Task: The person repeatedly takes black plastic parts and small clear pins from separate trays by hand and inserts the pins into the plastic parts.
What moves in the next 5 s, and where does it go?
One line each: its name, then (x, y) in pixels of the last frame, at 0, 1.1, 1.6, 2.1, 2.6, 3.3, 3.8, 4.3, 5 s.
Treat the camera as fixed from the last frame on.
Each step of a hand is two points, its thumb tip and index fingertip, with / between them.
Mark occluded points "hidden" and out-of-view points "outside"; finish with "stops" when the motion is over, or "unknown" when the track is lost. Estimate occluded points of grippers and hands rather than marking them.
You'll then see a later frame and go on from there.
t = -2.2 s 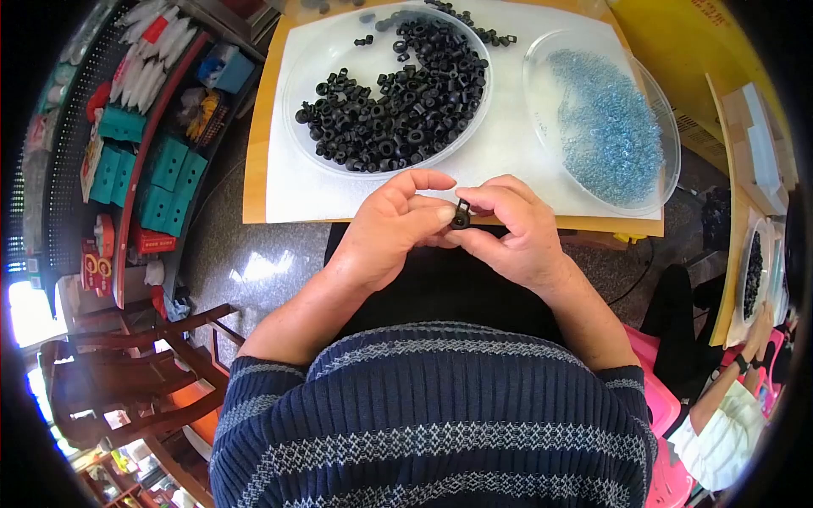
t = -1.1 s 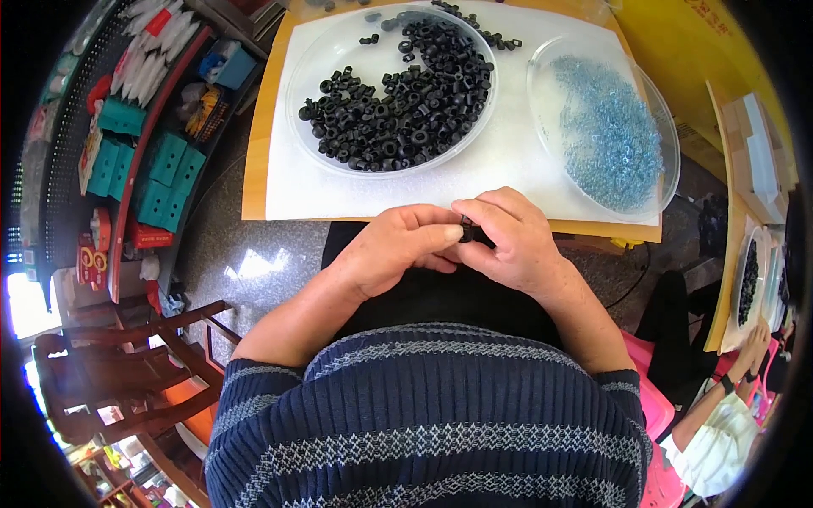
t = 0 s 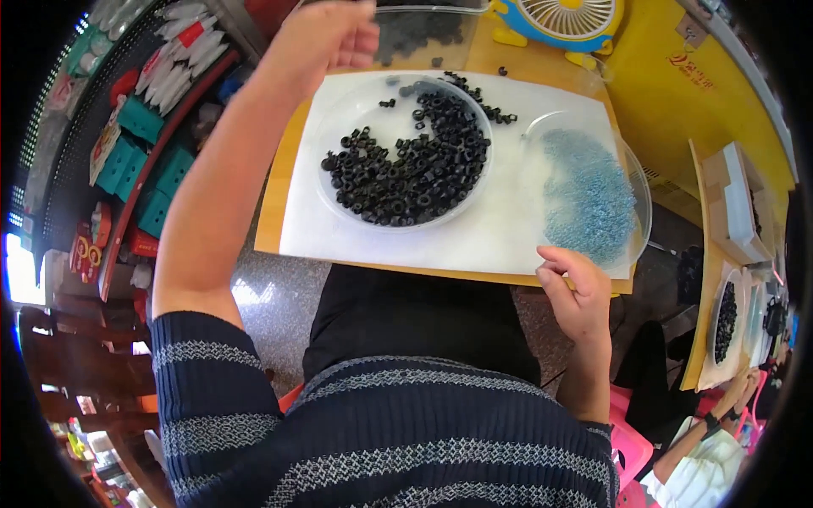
black plastic part: hidden hidden (384, 154) (428, 200) (450, 228) (363, 231) (365, 229) (403, 230) (449, 272)
small clear pin: hidden hidden hidden (498, 202) (456, 225) hidden hidden hidden hidden
small black plastic insert: hidden hidden hidden hidden hidden hidden hidden (432, 209) (459, 269)
left hand: (372, 14)/(376, 29) (409, 146)/(412, 137) (383, 160)/(395, 140) (421, 195)/(436, 180) (447, 222)/(454, 206) (363, 225)/(361, 215) (367, 224)/(367, 216) (396, 228)/(407, 212) (444, 264)/(450, 250)
right hand: (544, 268)/(547, 249) (539, 191)/(539, 188) (561, 193)/(557, 187) (512, 207)/(509, 196) (468, 230)/(466, 221) (446, 173)/(440, 165) (413, 153)/(408, 152) (442, 215)/(436, 201) (467, 270)/(463, 259)

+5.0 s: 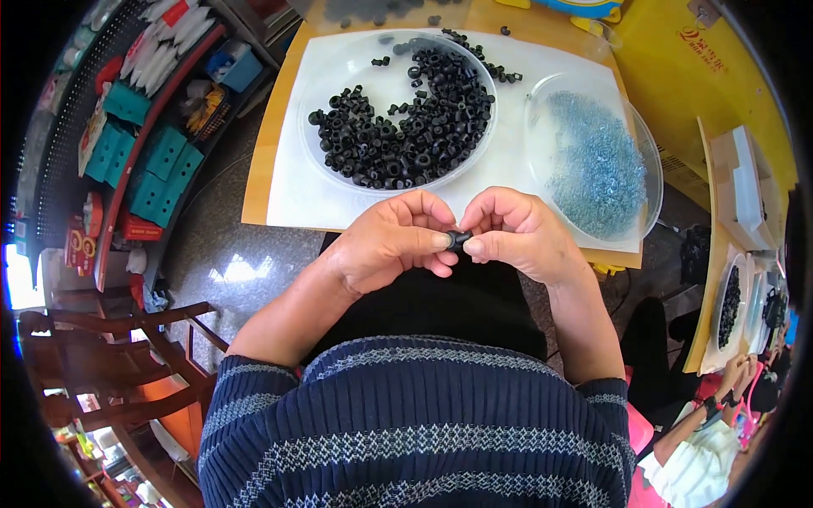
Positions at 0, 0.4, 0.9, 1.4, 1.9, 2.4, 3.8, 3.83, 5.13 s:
black plastic part: (453, 241) (451, 241) (450, 227) (460, 226) (462, 238) (465, 239) (467, 269) stops
small black plastic insert: (465, 237) (461, 234) (458, 220) (466, 219) hidden hidden hidden hidden hidden
left hand: (448, 232)/(454, 216) (446, 229)/(449, 221) (447, 209)/(450, 213) (455, 209)/(455, 214) (461, 218)/(462, 224) (463, 218)/(470, 223) (459, 266)/(483, 268) (460, 271)/(484, 269) (458, 248)/(461, 239)
right hand: (474, 239)/(469, 227) (473, 232)/(469, 224) (471, 230)/(460, 216) (464, 237)/(469, 206) (465, 245)/(471, 222) (467, 242)/(469, 210) (460, 279)/(477, 257) (459, 280)/(477, 257) (463, 267)/(456, 231)

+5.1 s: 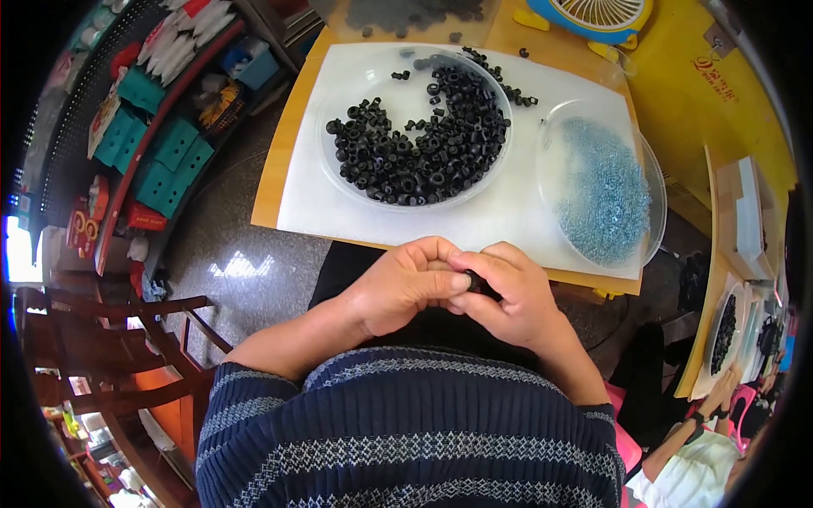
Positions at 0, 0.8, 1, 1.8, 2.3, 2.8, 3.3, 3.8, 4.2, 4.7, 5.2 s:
black plastic part: (471, 279) (469, 267) (469, 272) (457, 272) (452, 272) (454, 285) (457, 285) (451, 276) (452, 270) (460, 269) (455, 263)
left hand: (464, 264)/(467, 255) (462, 252)/(474, 250) (464, 257)/(475, 255) (452, 277)/(454, 252) (449, 267)/(448, 252) (452, 280)/(454, 265) (450, 285)/(450, 269) (449, 276)/(450, 261) (447, 271)/(453, 254) (461, 281)/(471, 255) (453, 268)/(459, 252)
right hand: (468, 283)/(464, 248) (475, 278)/(478, 250) (473, 281)/(476, 255) (477, 277)/(478, 264) (486, 278)/(482, 264) (477, 287)/(477, 278) (481, 289)/(482, 281) (470, 285)/(468, 269) (478, 277)/(477, 269) (478, 266)/(478, 260) (474, 271)/(472, 262)

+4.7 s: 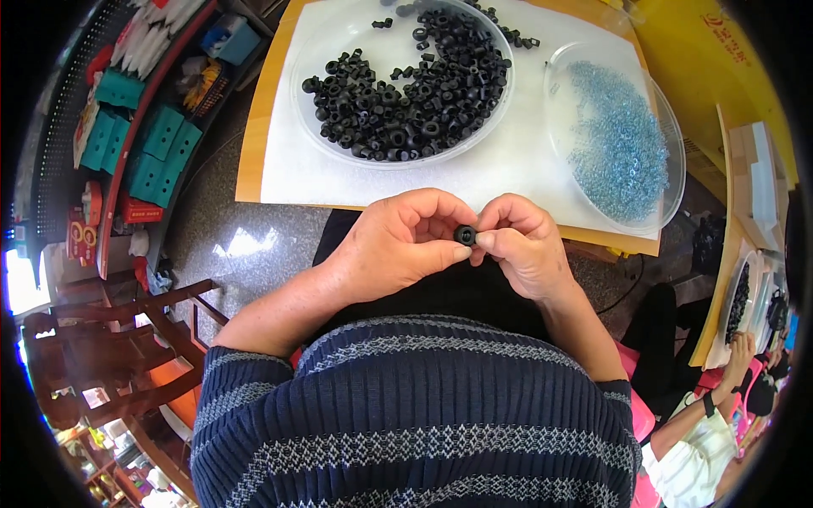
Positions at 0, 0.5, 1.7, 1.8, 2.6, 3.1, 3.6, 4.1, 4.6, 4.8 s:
black plastic part: (465, 235) (459, 229) (456, 233) (457, 234) (458, 224) (459, 237) (459, 236) (449, 228) (451, 239) (429, 232)
left hand: (466, 250)/(476, 219) (457, 235)/(462, 216) (452, 225)/(456, 211) (455, 228)/(457, 215) (454, 216)/(454, 205) (457, 228)/(458, 220) (457, 225)/(458, 218) (444, 220)/(445, 211) (443, 226)/(447, 214) (420, 214)/(428, 200)
right hand: (485, 231)/(485, 225) (480, 237)/(477, 226) (477, 242)/(475, 224) (475, 242)/(476, 227) (478, 235)/(480, 216) (480, 242)/(483, 238) (476, 244)/(477, 233) (478, 250)/(480, 245) (471, 240)/(469, 232) (497, 240)/(494, 239)

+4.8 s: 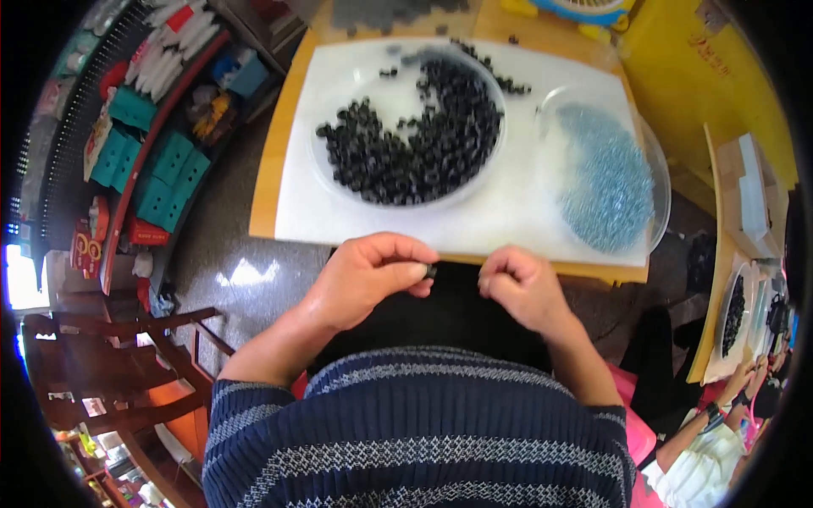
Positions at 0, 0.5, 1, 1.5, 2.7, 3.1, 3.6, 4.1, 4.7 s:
black plastic part: (429, 271) outside hidden hidden hidden hidden hidden hidden hidden
black plastic part: hidden hidden hidden hidden (440, 178) (473, 203) (460, 230) (351, 242) (364, 218)
left hand: (421, 254)/(428, 242) outside (307, 56)/(314, 55) (329, 137)/(330, 126) (432, 172)/(447, 155) (463, 194)/(471, 184) (452, 219)/(468, 205) (348, 238)/(355, 224) (362, 215)/(370, 205)
right hand: (491, 276)/(489, 276) (482, 291)/(481, 286) (471, 287)/(471, 282) (480, 289)/(480, 284) (571, 141)/(566, 128) (512, 210)/(499, 200) (484, 221)/(487, 212) (410, 146)/(403, 140) (408, 137)/(407, 134)

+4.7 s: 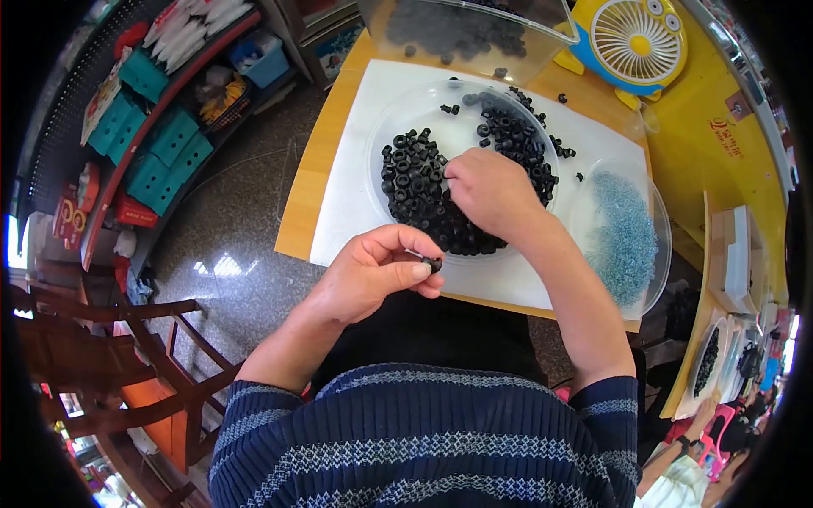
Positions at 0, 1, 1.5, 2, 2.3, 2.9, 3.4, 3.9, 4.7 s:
black plastic part: (432, 264) (508, 278) (505, 282) (507, 286) (505, 283) (504, 272) (508, 276) (508, 286) (512, 290)
left hand: (431, 261)/(438, 251) (511, 282)/(506, 245) (507, 287)/(509, 260) (504, 291)/(509, 261) (505, 289)/(507, 256) (501, 276)/(505, 252) (503, 275)/(502, 242) (503, 283)/(503, 252) (511, 283)/(507, 261)
right hand: (465, 181)/(464, 177) (525, 274)/(523, 259) (539, 273)/(527, 272) (528, 271)/(515, 274) (527, 265)/(520, 274) (525, 267)/(519, 263) (509, 284)/(527, 256) (511, 296)/(525, 266) (516, 295)/(530, 271)

